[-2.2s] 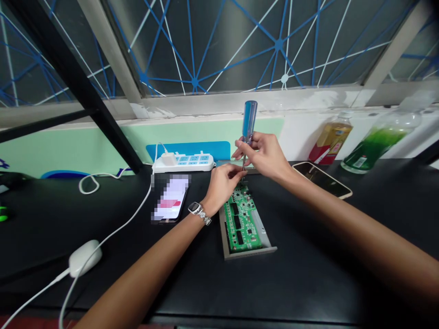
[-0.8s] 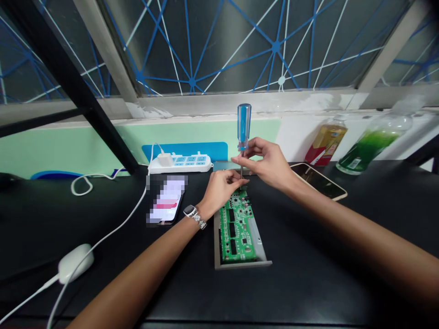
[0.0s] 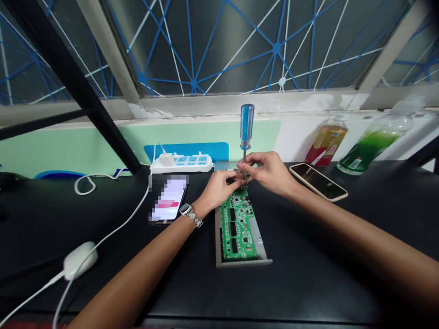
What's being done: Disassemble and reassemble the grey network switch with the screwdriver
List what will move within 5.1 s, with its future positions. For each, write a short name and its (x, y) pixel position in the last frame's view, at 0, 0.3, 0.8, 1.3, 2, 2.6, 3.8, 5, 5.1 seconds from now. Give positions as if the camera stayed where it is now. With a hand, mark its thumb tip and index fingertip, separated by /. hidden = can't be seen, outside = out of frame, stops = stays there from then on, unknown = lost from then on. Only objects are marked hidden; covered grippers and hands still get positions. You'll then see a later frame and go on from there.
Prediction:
blue-handled screwdriver: (246, 142) (246, 142) (245, 141) (244, 141) (243, 142) (245, 143) (260, 130) (253, 140) (253, 141)
grey network switch chassis with green circuit board: (239, 228) (239, 228) (238, 228) (239, 228) (239, 228) (238, 227) (238, 227) (254, 229) (259, 229)
left hand: (247, 181)/(248, 182) (249, 182)/(245, 181) (246, 182)/(247, 183) (247, 182)/(242, 184) (248, 181)/(243, 184) (247, 181)/(245, 184) (238, 179)/(240, 176) (239, 209)/(236, 192) (241, 210)/(238, 193)

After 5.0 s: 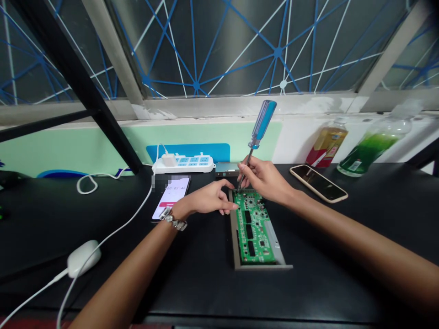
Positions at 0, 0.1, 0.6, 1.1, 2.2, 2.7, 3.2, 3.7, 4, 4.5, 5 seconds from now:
blue-handled screwdriver: (255, 141) (255, 142) (249, 145) (243, 145) (241, 146) (252, 146) (241, 146) stops
left hand: (241, 209)/(238, 193) (243, 210)/(240, 194) (243, 193)/(243, 183) (244, 187)/(245, 187) (245, 188)/(241, 190) (248, 189)/(242, 188) (245, 186)/(245, 185) stops
right hand: (240, 167)/(241, 175) (239, 168)/(241, 176) (238, 173)/(238, 181) (233, 150)/(232, 155) (235, 154)/(233, 150) (236, 171)/(246, 175) (236, 174)/(236, 175) (237, 175)/(240, 176) (237, 175)/(238, 176) (237, 176)/(237, 174) (238, 174)/(235, 175)

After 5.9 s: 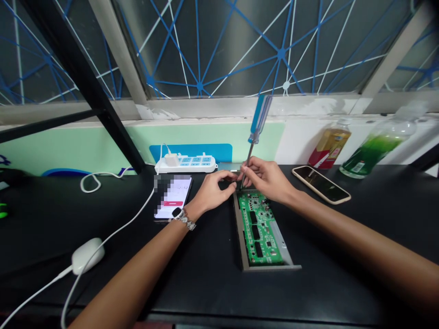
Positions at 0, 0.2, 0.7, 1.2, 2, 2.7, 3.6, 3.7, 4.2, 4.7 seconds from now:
blue-handled screwdriver: (254, 137) (270, 129) (289, 124) (344, 147) (320, 134) (258, 144) (252, 142) (252, 143) (251, 143) (248, 143)
grey network switch chassis with green circuit board: (263, 229) (262, 230) (261, 229) (268, 232) (249, 213) (250, 225) stops
left hand: (237, 184)/(241, 180) (243, 188)/(242, 189) (219, 186)/(223, 185) (257, 247)/(249, 230) (258, 181)/(260, 181) (241, 186)/(244, 188) (249, 184)/(247, 186) (250, 184)/(247, 186) (250, 184)/(244, 188) (249, 183)/(248, 183)
right hand: (242, 169)/(242, 175) (247, 161)/(247, 167) (253, 153)/(251, 157) (299, 169)/(295, 173) (288, 160)/(284, 170) (243, 166)/(245, 177) (237, 151)/(233, 156) (240, 146)/(242, 146) (240, 149)/(239, 149) (242, 148)/(239, 150)

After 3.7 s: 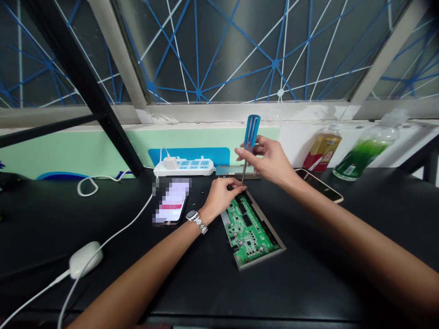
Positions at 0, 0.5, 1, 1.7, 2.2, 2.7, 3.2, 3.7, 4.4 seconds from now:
blue-handled screwdriver: (248, 147) (247, 147) (245, 147) (245, 147) (247, 146) (247, 147) (244, 148) (247, 147) (272, 134)
left hand: (247, 187)/(244, 189) (247, 187)/(242, 190) (246, 186)/(245, 186) (247, 186)/(244, 186) (245, 185)/(243, 187) (246, 187)/(245, 185) (246, 186)/(242, 185) (247, 186)/(242, 185) (240, 193)/(239, 185)
right hand: (237, 150)/(239, 150) (237, 153)/(236, 153) (238, 152)/(236, 153) (239, 172)/(239, 174) (240, 173)/(237, 171) (239, 172)/(238, 174) (240, 172)/(238, 175) (240, 171)/(238, 173) (248, 158)/(246, 165)

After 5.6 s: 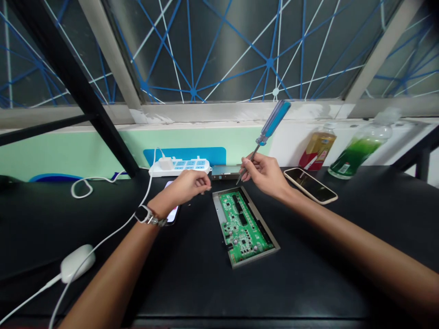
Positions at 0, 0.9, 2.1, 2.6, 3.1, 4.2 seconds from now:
blue-handled screwdriver: (263, 139) (246, 152) (238, 151) (241, 153) (241, 152) (233, 150)
grey network switch chassis with green circuit board: (244, 227) (258, 232) stops
left hand: (214, 187)/(213, 189) (232, 194)/(230, 203) (239, 192)/(238, 192) (240, 193)/(236, 194) (240, 193)/(238, 191) (239, 190)/(237, 190)
right hand: (243, 160)/(243, 168) (233, 173)/(235, 183) (229, 154)/(234, 162) (227, 158)/(231, 159) (228, 158)/(222, 160) (230, 178)/(234, 179)

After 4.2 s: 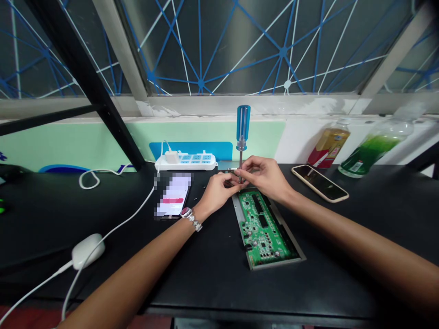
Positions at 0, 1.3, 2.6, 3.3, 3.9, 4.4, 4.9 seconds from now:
blue-handled screwdriver: (241, 143) (249, 142) (246, 145) (247, 143) (246, 146) (249, 145) (279, 129)
left hand: (246, 185)/(244, 184) (245, 185)/(245, 183) (244, 185)/(241, 186) (246, 187)/(244, 181) (247, 188)/(245, 180) (231, 180)/(235, 177) (225, 191)/(224, 192)
right hand: (237, 172)/(241, 173) (240, 170)/(236, 171) (240, 171)/(236, 169) (240, 172)/(236, 170) (239, 172)/(236, 171) (240, 172)/(240, 177) (255, 151)/(254, 159)

